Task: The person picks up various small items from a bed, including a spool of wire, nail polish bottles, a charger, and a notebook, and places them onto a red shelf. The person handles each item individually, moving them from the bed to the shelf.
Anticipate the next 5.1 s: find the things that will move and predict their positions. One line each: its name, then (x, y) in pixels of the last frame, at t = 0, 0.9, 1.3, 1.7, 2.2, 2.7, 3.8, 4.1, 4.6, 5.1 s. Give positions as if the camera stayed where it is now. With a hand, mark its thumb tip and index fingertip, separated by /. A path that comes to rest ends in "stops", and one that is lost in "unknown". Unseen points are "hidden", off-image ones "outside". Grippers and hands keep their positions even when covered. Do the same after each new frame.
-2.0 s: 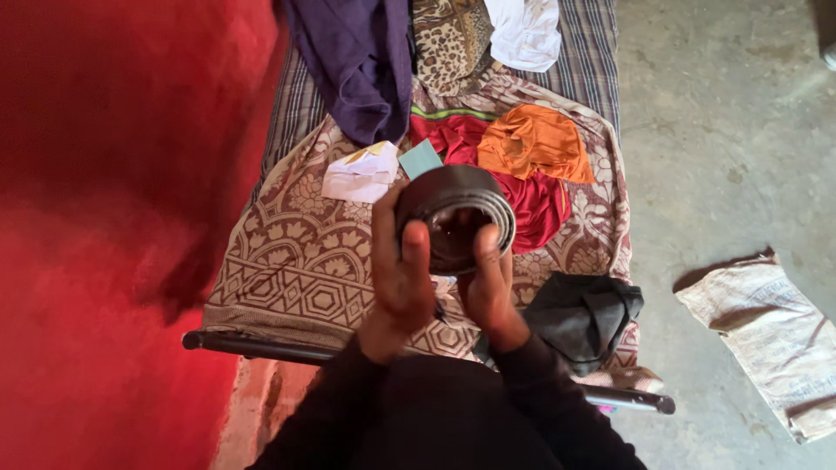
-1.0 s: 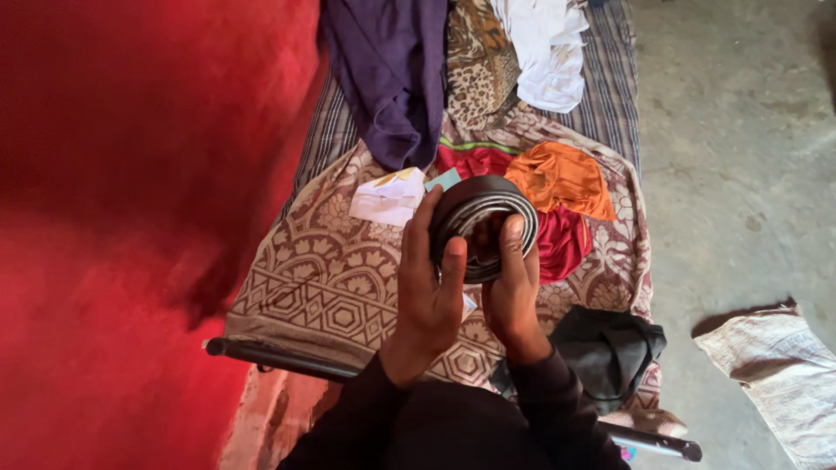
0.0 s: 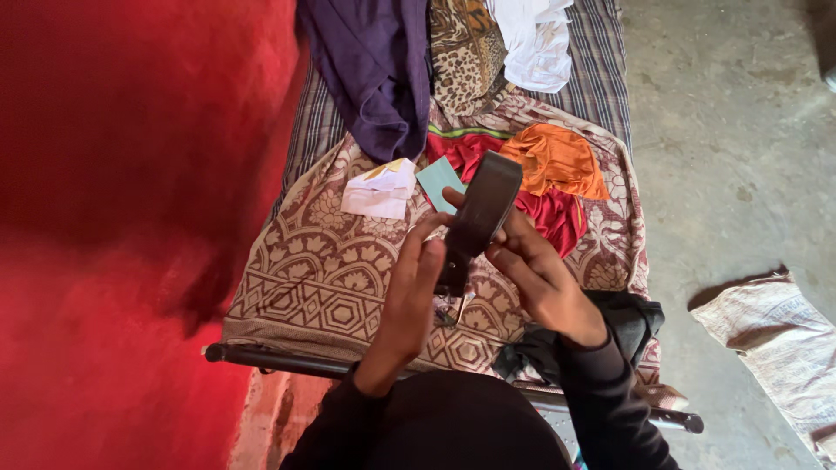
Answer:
dark brown leather belt: (481, 215) (442, 225) (434, 232) (432, 265) (429, 272) (461, 290) (475, 334) (476, 317) (494, 320) (502, 304)
left hand: (437, 239)/(449, 213) (461, 276)/(427, 227) (460, 241)/(411, 217) (441, 234)/(414, 223) (425, 213)/(391, 201) (475, 305)/(470, 239) (472, 372)/(477, 307) (488, 338)/(480, 286) (505, 306)/(499, 279) (517, 273)/(497, 265)
right hand: (490, 251)/(467, 190) (465, 271)/(448, 230) (457, 287)/(434, 262) (457, 293)/(443, 275) (448, 295)/(432, 282) (500, 276)/(456, 273) (505, 332)/(483, 318) (502, 320)/(476, 286) (500, 329)/(484, 304) (505, 315)/(502, 307)

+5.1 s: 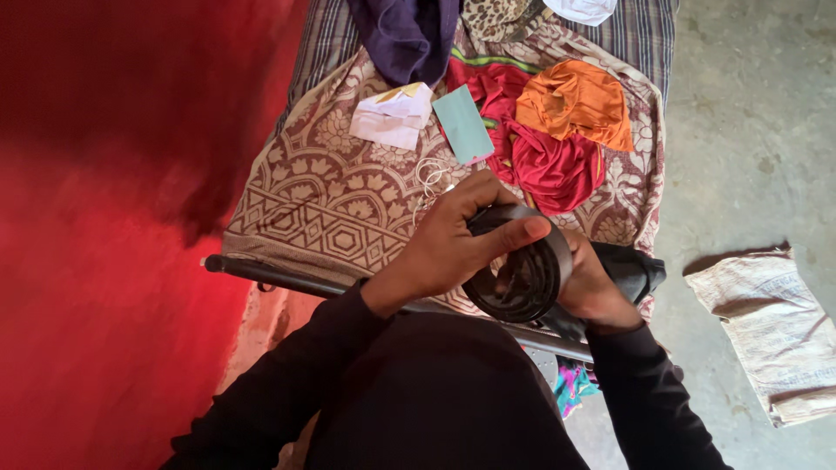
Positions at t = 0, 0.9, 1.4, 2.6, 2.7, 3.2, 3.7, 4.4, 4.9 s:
dark brown leather belt: (517, 265) (515, 267) (506, 259) (492, 268) (490, 269) (455, 281) (516, 193) (519, 223) (502, 223)
left hand: (539, 233)/(514, 225) (478, 216)/(496, 249) (463, 210)/(488, 238) (408, 145)/(447, 143) (382, 128)/(415, 124) (263, 100)/(303, 100) (415, 226)/(435, 247) (520, 294)/(557, 172) (525, 263)/(551, 162)
right hand: (518, 276)/(516, 268) (533, 275)/(507, 236) (503, 272)/(488, 253) (509, 284)/(483, 267) (514, 289)/(487, 265) (487, 298)/(455, 287) (547, 208)/(526, 211) (547, 222)/(519, 201) (528, 240)/(528, 243)

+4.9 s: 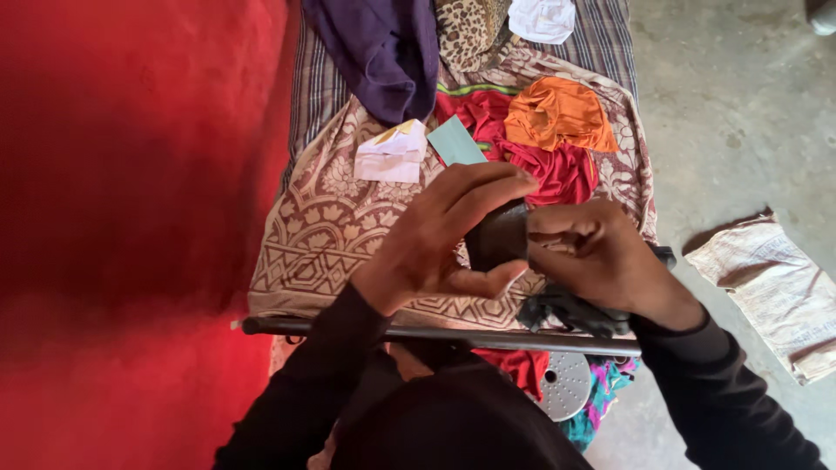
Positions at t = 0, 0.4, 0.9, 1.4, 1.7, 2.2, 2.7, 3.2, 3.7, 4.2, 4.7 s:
dark brown leather belt: (498, 238) (542, 257) (583, 342) (635, 428) outside outside outside outside outside outside outside
left hand: (523, 268)/(527, 180) (556, 254)/(566, 213) (605, 335)/(646, 331) (728, 379)/(691, 415) outside outside outside outside outside outside outside
right hand: (524, 250)/(525, 253) (582, 289)/(579, 281) (609, 354)/(598, 343) (648, 453)/(627, 444) outside outside outside outside outside outside outside

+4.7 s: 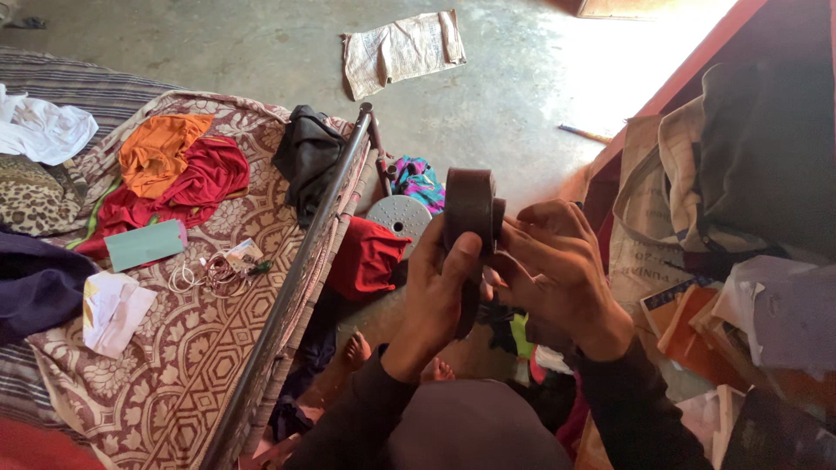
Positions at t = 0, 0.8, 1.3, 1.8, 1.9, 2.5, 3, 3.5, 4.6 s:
dark brown leather belt: (470, 215) (507, 231) (535, 233) (534, 235) (532, 235) (566, 211) (578, 205) (563, 163) (755, 447)
left hand: (473, 234)/(487, 210) (515, 278)/(469, 196) (534, 271)/(502, 197) (531, 274)/(498, 204) (530, 276)/(493, 206) (540, 250)/(520, 196) (544, 204)/(551, 159) (545, 150)/(581, 96) (777, 425)/outside
right hand: (486, 270)/(490, 215) (524, 249)/(506, 220) (525, 229)/(519, 203) (535, 225)/(526, 199) (541, 224)/(525, 199) (619, 207)/(557, 173) (621, 221)/(592, 169) (553, 182)/(589, 169) (792, 444)/(834, 432)

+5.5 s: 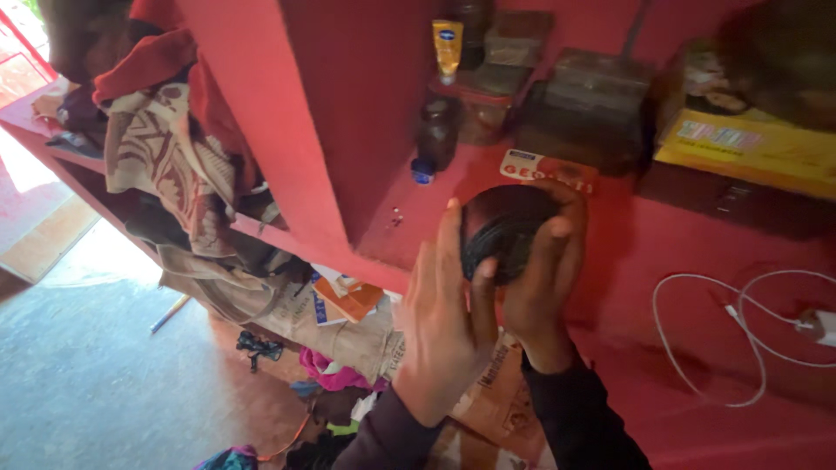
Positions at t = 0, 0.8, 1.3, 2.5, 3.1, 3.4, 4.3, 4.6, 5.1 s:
dark brown leather belt: (507, 232) (465, 229) (452, 267) (573, 251) (610, 240) (686, 234) outside outside outside
left hand: (489, 263)/(446, 207) (425, 283)/(415, 244) (454, 314)/(424, 219) (575, 277)/(555, 231) (617, 271)/(596, 203) (680, 266)/(672, 192) outside outside outside
right hand: (570, 229)/(531, 188) (515, 216)/(463, 207) (494, 240)/(459, 235) (550, 294)/(558, 217) (587, 280)/(641, 203) (655, 263)/(712, 207) outside outside outside

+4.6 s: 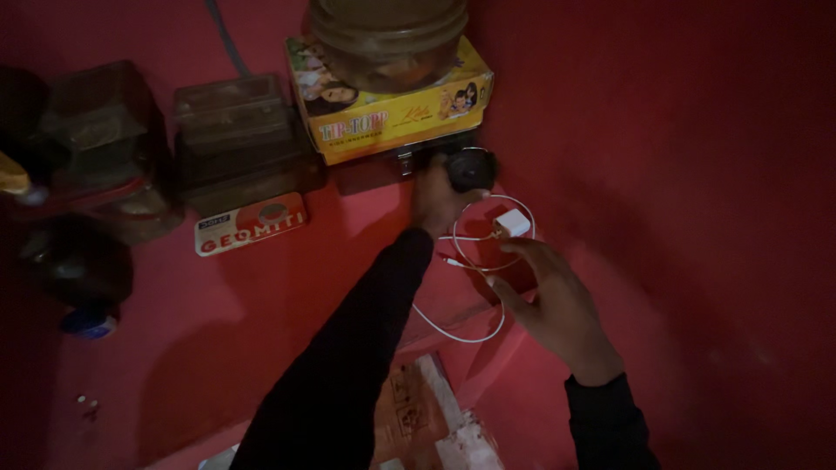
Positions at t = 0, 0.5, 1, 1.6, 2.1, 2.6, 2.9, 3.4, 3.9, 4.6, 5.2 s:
white charger with cable: (481, 251) (481, 251) (481, 251) (481, 251) (466, 246) (459, 252) (465, 255) (465, 255) hidden hidden hidden
left hand: (487, 195)/(461, 162) (479, 195)/(442, 154) (438, 229)/(423, 211) (424, 359)/(418, 306) (381, 287)/(381, 277) (369, 291)/(377, 273) (364, 298)/(363, 273) (142, 434)/(117, 406) unknown
right hand: (495, 282)/(505, 241) (496, 279)/(504, 241) (500, 274)/(512, 238) (473, 299)/(486, 266) (482, 302)/(482, 278) (470, 311)/(469, 288) (450, 312)/(448, 282) (273, 410)/(249, 365) outside unknown

